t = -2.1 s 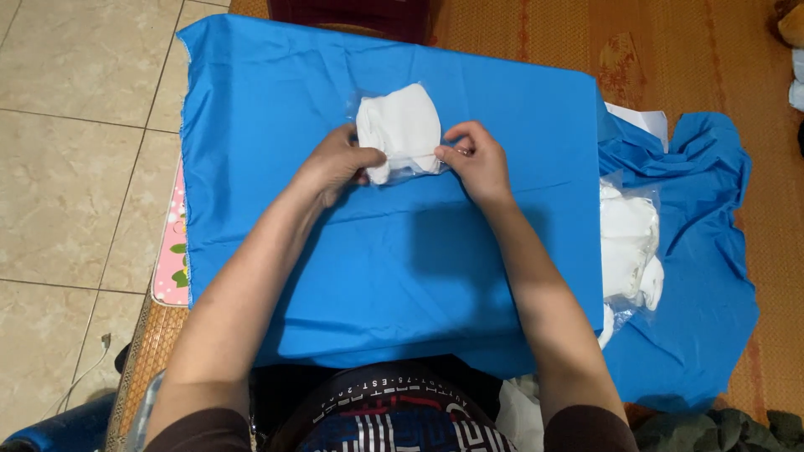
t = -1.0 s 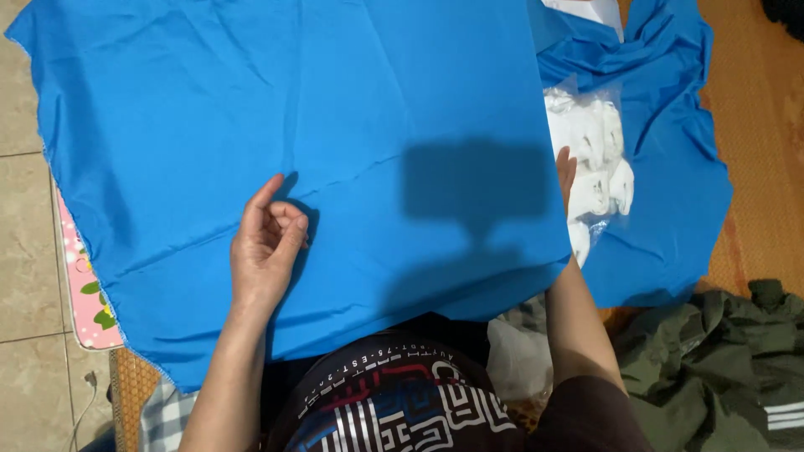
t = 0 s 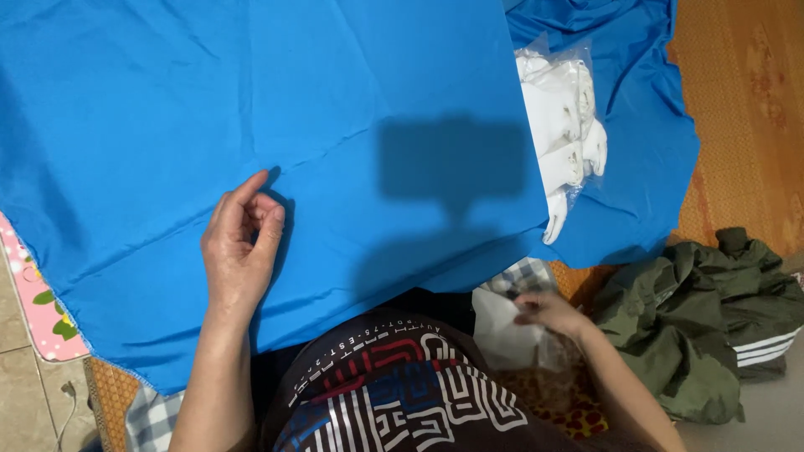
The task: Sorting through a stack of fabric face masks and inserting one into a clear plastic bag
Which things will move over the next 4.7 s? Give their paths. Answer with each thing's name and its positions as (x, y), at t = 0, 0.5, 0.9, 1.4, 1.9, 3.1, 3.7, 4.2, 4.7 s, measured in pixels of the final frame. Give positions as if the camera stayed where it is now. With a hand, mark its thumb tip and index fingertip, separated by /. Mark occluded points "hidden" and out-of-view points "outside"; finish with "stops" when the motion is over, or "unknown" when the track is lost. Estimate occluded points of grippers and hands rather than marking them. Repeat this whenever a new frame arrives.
clear plastic bag: (528, 336) (531, 311) (535, 338) (673, 167) (235, 101) (167, 1) outside outside outside
stack of white fabric masks: hidden (538, 307) (533, 335) (684, 161) (157, 133) (152, 86) (159, 93) (184, 113) (141, 108)
left hand: (275, 208)/(263, 173) (274, 209)/(265, 177) (283, 215)/(280, 187) (271, 210)/(269, 182) (201, 89)/(233, 83) (105, 12)/outside (183, 14)/outside (193, 37)/(171, 23) outside/(85, 5)
right hand: (510, 324)/(512, 306) (543, 287)/(546, 271) (543, 334)/(545, 310) (699, 177)/(693, 157) (302, 121)/(280, 106) (293, 92)/(302, 6) (285, 103)/(294, 1) (302, 98)/(296, 32) (286, 115)/(284, 36)

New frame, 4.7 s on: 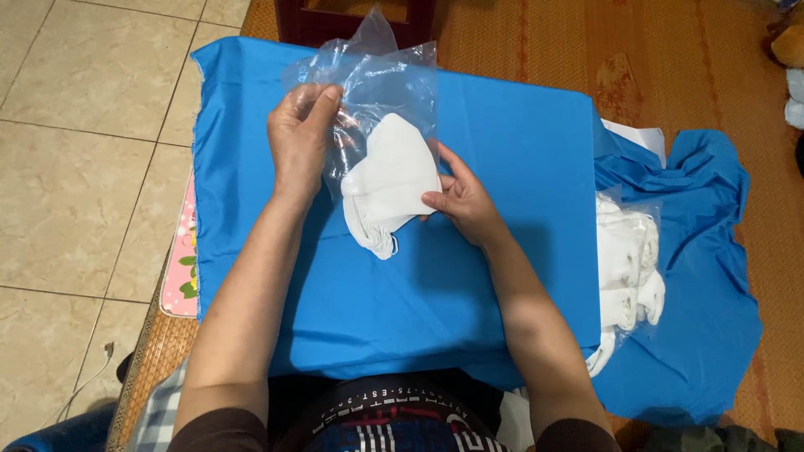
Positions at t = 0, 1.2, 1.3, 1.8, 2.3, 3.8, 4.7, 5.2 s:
clear plastic bag: (371, 90) (296, 135) (287, 128) stops
stack of white fabric masks: (389, 180) (528, 146) stops
white fabric face mask: hidden hidden hidden (546, 118) (439, 149) (442, 163) stops
left hand: (333, 90)/(338, 99) (271, 91)/(213, 51) (277, 92)/(236, 53) (410, 171)/(409, 150) (389, 159)/(392, 129) (398, 172)/(401, 145) stops
right hand: (423, 197)/(435, 142) (561, 150)/(581, 130) (562, 150)/(585, 129) (570, 140)/(574, 138) (467, 168)/(476, 137) (563, 153)/(583, 131) (555, 159)/(586, 137) (554, 159)/(583, 133)

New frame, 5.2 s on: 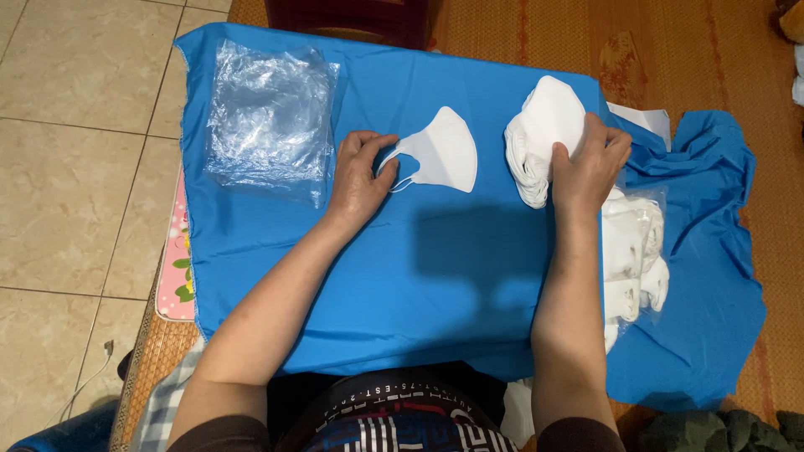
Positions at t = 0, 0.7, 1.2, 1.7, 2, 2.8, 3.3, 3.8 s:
white fabric face mask: (553, 119) (545, 110) (452, 136) (445, 144) (443, 148) stops
left hand: (392, 161)/(395, 139) (399, 148)/(393, 121) (391, 152)/(387, 116) (386, 154)/(393, 136) (387, 160)/(394, 143) (387, 162)/(387, 140) stops
right hand: (559, 147)/(589, 118) (570, 136)/(576, 132) (484, 157)/(496, 124) (480, 160)/(480, 133) (478, 161)/(473, 140) (531, 143)/(531, 123) (562, 146)/(592, 132) (571, 143)/(584, 137)

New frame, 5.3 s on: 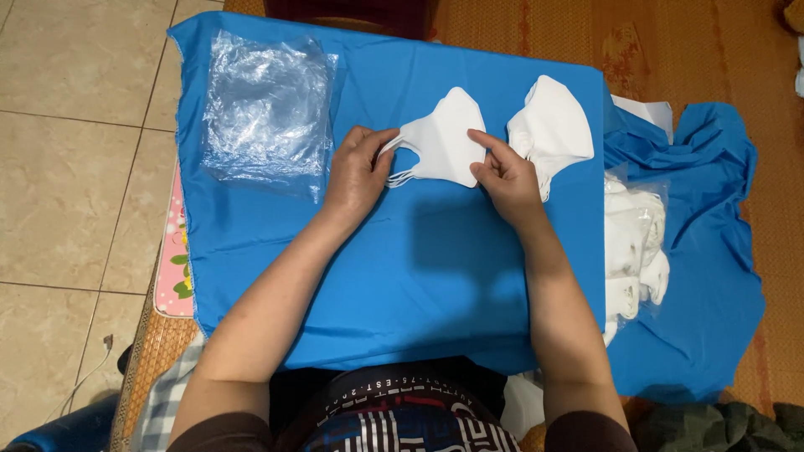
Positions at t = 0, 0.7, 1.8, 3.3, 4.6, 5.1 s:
white fabric face mask: (447, 139) (445, 145) (443, 167) (443, 167) hidden hidden
white fabric face mask: hidden hidden (555, 118) (458, 132) (441, 144) (443, 146)
left hand: (386, 150)/(395, 131) (386, 156)/(391, 137) (392, 154)/(391, 136) (399, 151)/(395, 113) (385, 154)/(391, 139) (396, 151)/(389, 136)
right hand: (474, 164)/(473, 133) (472, 164)/(467, 140) (565, 141)/(595, 126) (490, 157)/(505, 111) (474, 160)/(467, 145) (580, 134)/(591, 117)

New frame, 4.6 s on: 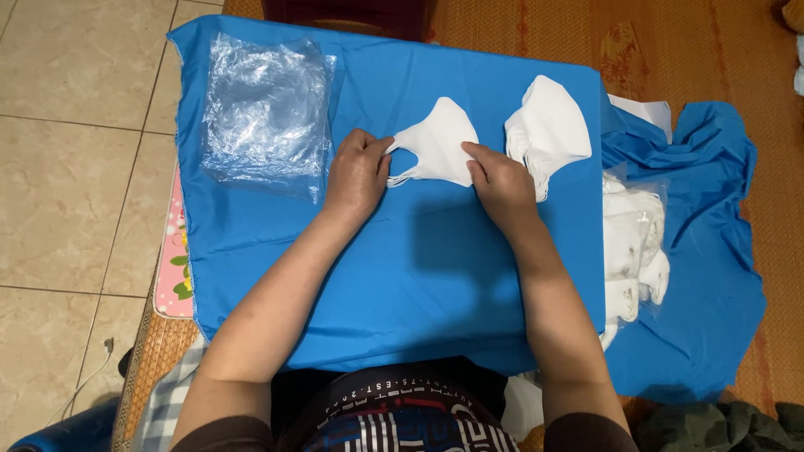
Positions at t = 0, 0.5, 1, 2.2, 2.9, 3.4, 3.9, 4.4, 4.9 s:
white fabric face mask: hidden hidden (551, 118) (547, 117) (506, 116) (448, 129) (441, 141) stops
left hand: (383, 153)/(389, 139) (395, 151)/(388, 136) (391, 150)/(388, 136) (390, 154)/(387, 136) (420, 161)/(392, 99) (394, 151)/(391, 112) (387, 152)/(396, 129) (388, 160)/(394, 136) (394, 158)/(391, 136)
right hand: (473, 159)/(465, 144) (577, 133)/(588, 116) (562, 140)/(593, 122) (568, 141)/(585, 123) (548, 134)/(554, 131) (489, 153)/(503, 112) (478, 159)/(474, 136) (471, 157)/(463, 144) (535, 133)/(536, 116)

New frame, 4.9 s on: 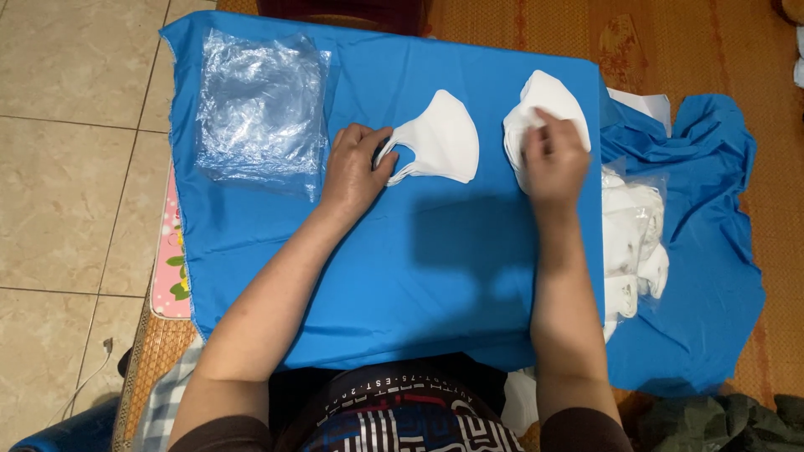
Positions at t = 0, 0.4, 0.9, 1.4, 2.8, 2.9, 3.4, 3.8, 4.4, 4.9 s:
white fabric face mask: hidden hidden (552, 111) (558, 109) (507, 128) (466, 136) (454, 129) (442, 135) stops
left hand: (391, 154)/(389, 132) (392, 150)/(390, 131) (390, 150)/(389, 132) (390, 151)/(390, 131) (416, 161)/(400, 99) (421, 171)/(399, 104) (396, 151)/(392, 112) (386, 145)/(386, 113) (383, 156)/(389, 137) (391, 152)/(389, 130)
right hand: (534, 127)/(535, 111) (559, 136)/(604, 109) (565, 134)/(590, 112) (597, 123)/(601, 107) (552, 134)/(563, 125) (518, 145)/(527, 122) (496, 142)/(503, 110) (486, 145)/(481, 125) (473, 153)/(464, 135) (566, 129)/(580, 106)

